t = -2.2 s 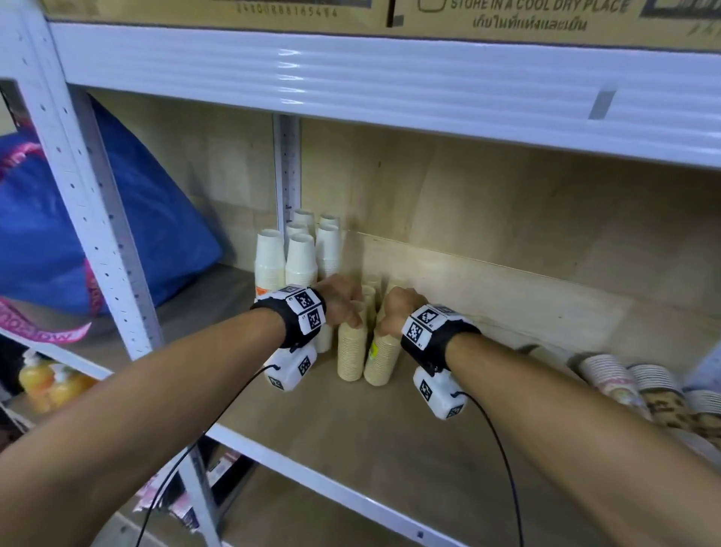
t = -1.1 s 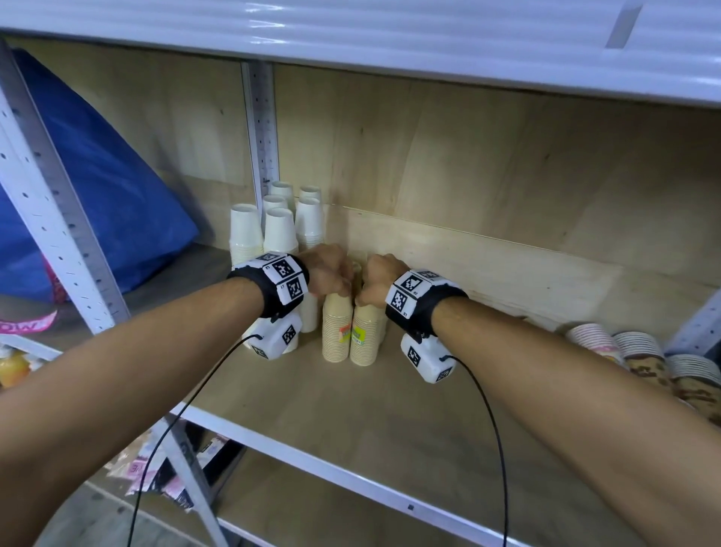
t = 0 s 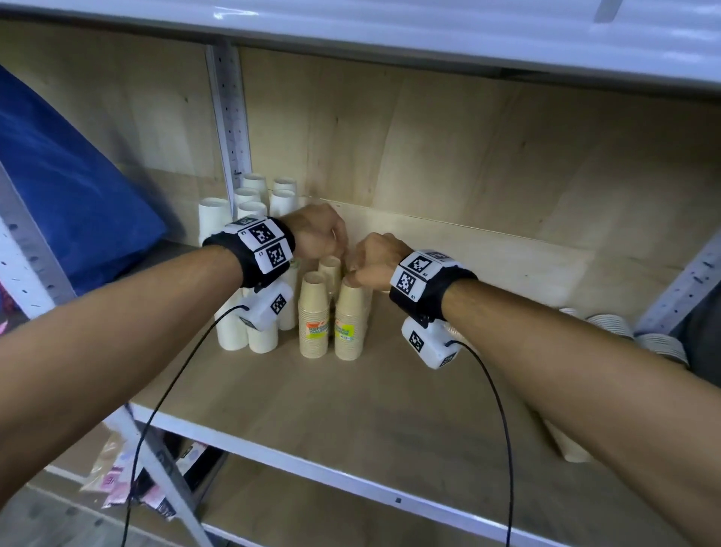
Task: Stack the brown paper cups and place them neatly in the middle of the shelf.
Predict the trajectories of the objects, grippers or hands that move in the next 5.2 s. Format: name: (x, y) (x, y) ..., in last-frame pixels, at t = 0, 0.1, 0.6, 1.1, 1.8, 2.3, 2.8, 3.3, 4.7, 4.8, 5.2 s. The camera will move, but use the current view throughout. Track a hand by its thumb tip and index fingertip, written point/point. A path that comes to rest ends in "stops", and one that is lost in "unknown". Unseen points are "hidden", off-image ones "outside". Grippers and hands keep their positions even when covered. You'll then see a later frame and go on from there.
plain brown paper cup stack: hidden hidden (480, 343) (500, 350) (502, 354) (485, 328) (446, 326) (436, 344) (433, 350) stops
plain brown paper cup stack: hidden hidden (557, 407) (551, 389) (553, 387) (547, 369) (504, 359) (471, 363) stops
left hand: (340, 249)/(347, 254) (365, 237)/(369, 239) (475, 293)/(477, 280) (490, 357)/(502, 333) (480, 361)/(493, 339) (486, 341)/(492, 311) (447, 334)/(455, 303) (446, 347)/(442, 310) (455, 307)/(450, 296) (454, 307)/(453, 294) (453, 306)/(457, 295)
right hand: (350, 282)/(361, 271) (366, 275)/(381, 263) (498, 320)/(530, 314) (543, 398)/(565, 383) (551, 423)/(576, 382) (564, 373)/(575, 366) (497, 321)/(511, 309) (461, 323)/(481, 314) (475, 315)/(491, 311) stops

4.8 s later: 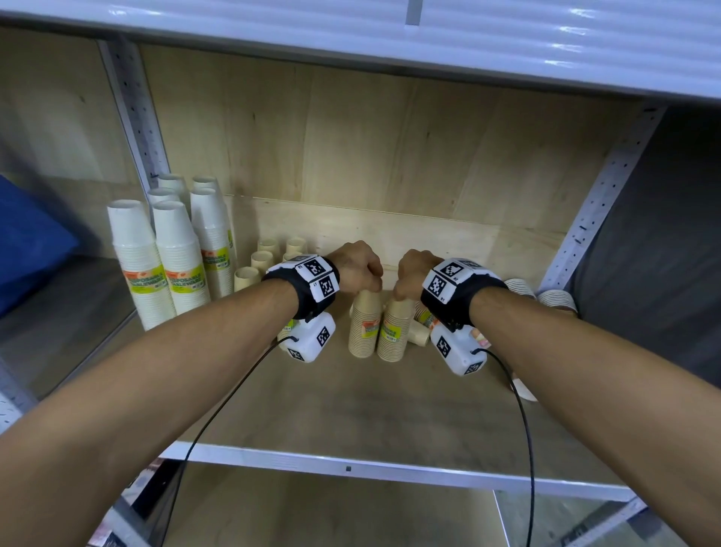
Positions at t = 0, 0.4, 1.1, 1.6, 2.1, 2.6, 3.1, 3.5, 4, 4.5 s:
plain brown paper cup stack: (364, 324) (365, 324) (338, 340) (260, 341) (232, 340) (245, 296) stops
plain brown paper cup stack: (395, 328) (397, 328) (372, 337) (299, 338) (272, 336) (280, 292) stops
plain brown paper cup stack: (418, 333) (418, 333) (418, 333) (418, 333) (418, 333) (418, 333) (418, 333) (402, 323) (407, 326) (414, 305)
plain brown paper cup stack: (460, 305) (460, 305) (460, 305) (460, 305) (460, 305) (460, 305) (460, 305) (432, 326) (429, 321) (444, 312)
left hand: (382, 285)/(382, 274) (381, 284)/(386, 275) (342, 301)/(353, 294) (264, 298)/(277, 291) (236, 302)/(255, 294) (236, 284)/(256, 279) (361, 268)/(368, 258) (399, 318)/(414, 299) (402, 345)/(412, 320) (407, 325)/(414, 299)
right hand: (403, 291)/(412, 285) (403, 286)/(409, 284) (370, 296)/(375, 292) (300, 301)/(301, 294) (271, 299)/(279, 292) (279, 275)/(291, 267) (396, 280)/(406, 273) (435, 324)/(443, 296) (443, 350)/(452, 323) (448, 319)/(451, 303)

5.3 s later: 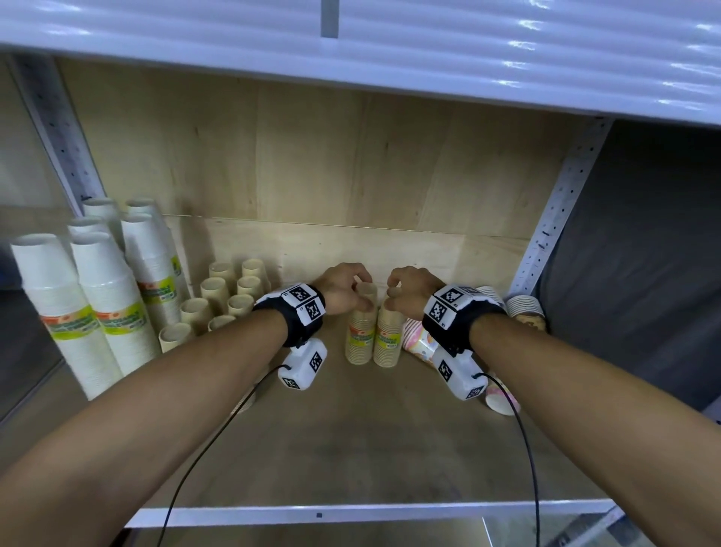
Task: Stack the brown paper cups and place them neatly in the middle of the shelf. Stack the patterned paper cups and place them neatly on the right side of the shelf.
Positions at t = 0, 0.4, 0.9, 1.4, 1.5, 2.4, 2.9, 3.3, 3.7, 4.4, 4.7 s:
plain brown paper cup stack: (360, 327) (358, 340) (289, 398) (175, 433) (166, 431) (160, 384) stops
plain brown paper cup stack: (389, 333) (390, 344) (330, 400) (230, 427) (221, 423) (209, 370) stops
pink patterned cup stack: (419, 341) (419, 341) (419, 341) (419, 341) (419, 341) (419, 341) (419, 341) (406, 429) (411, 419) (408, 410) (390, 383)
pink patterned cup stack: (502, 398) (502, 398) (502, 398) (502, 398) (502, 398) (502, 398) (502, 398) (505, 377) (493, 374) (478, 368) (458, 351)
left hand: (373, 307)/(371, 285) (369, 309)/(373, 286) (292, 346)/(297, 325) (171, 378)/(180, 356) (160, 381)/(170, 353) (228, 306)/(236, 288) (407, 398)/(412, 352) (423, 441)/(438, 393) (411, 429)/(433, 396) (413, 425)/(430, 385) (404, 390)/(426, 340)
right hand: (387, 299)/(391, 286) (386, 301)/(386, 288) (317, 338)/(320, 329) (226, 366)/(228, 356) (216, 369)/(220, 355) (272, 331)/(268, 313) (448, 353)/(446, 337) (510, 379)/(504, 351) (491, 379)/(485, 351) (470, 379)/(463, 357) (462, 363)/(459, 334)

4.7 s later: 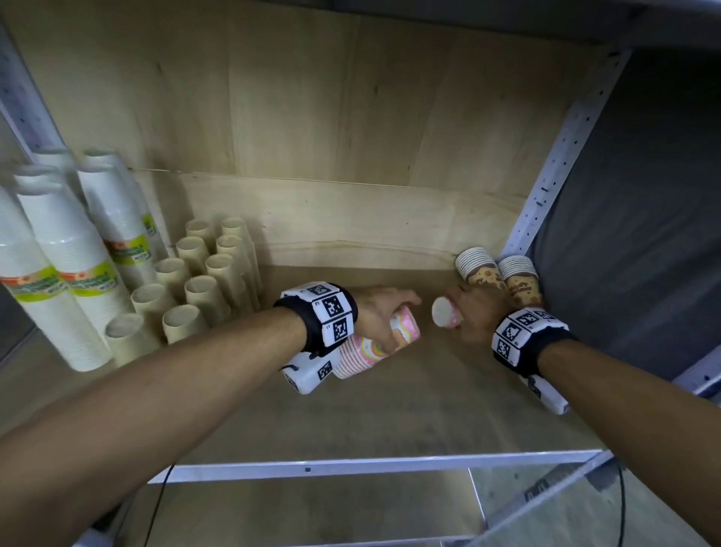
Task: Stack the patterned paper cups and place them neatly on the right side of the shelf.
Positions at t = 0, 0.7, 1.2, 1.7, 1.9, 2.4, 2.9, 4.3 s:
pink patterned cup stack: (377, 343) (304, 326) (284, 341) (299, 352) stops
pink patterned cup stack: (448, 311) (399, 285) (384, 287) (389, 287) (391, 288) (391, 276) (392, 267) hidden
brown printed cup stack: (479, 268) (479, 268) (479, 268) (479, 268) (479, 268) (464, 309) (462, 299) (452, 311)
brown printed cup stack: (522, 281) (522, 281) (522, 281) (522, 281) (522, 281) (537, 280) (532, 274) (509, 283)
left hand: (392, 349)/(416, 300) (313, 306)/(332, 287) (294, 316)/(313, 297) (355, 294)/(360, 271) (389, 287)/(399, 264) (463, 314)/(480, 284) (467, 316)/(478, 295) (466, 305)/(479, 275)
right hand: (452, 323)/(450, 294) (398, 276)/(412, 252) (382, 278)/(390, 247) (416, 278)/(427, 239) (443, 275)/(459, 242) (534, 292)/(544, 274) (521, 300)/(539, 285) (515, 266)/(519, 255)

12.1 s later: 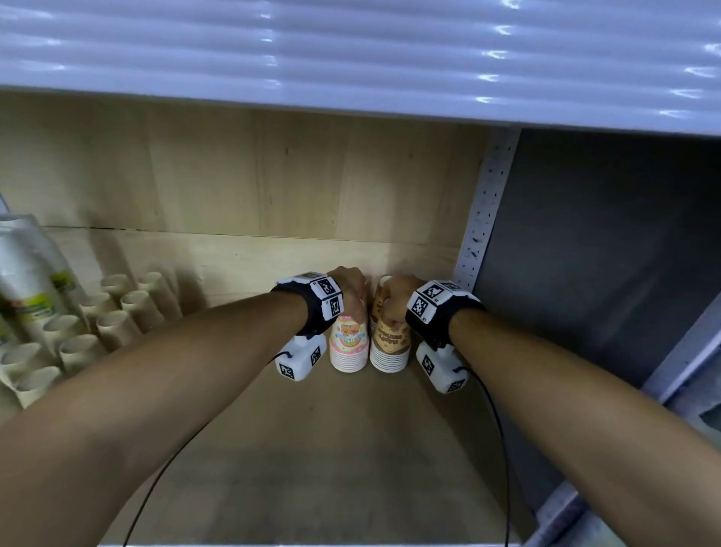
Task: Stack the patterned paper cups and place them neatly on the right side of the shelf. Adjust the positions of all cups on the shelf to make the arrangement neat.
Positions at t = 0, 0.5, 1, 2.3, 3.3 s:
plain brown paper cup stack: hidden hidden outside outside (146, 354)
plain brown paper cup stack: hidden hidden (18, 358) (53, 440) (214, 357)
pink patterned cup stack: (349, 342) (349, 340) (338, 331) (338, 331) hidden
brown printed cup stack: hidden (390, 339) (388, 342) (373, 326) hidden
left hand: (364, 314)/(362, 298) (363, 318)/(358, 306) (352, 295)/(340, 278) outside (143, 311)/(151, 297)

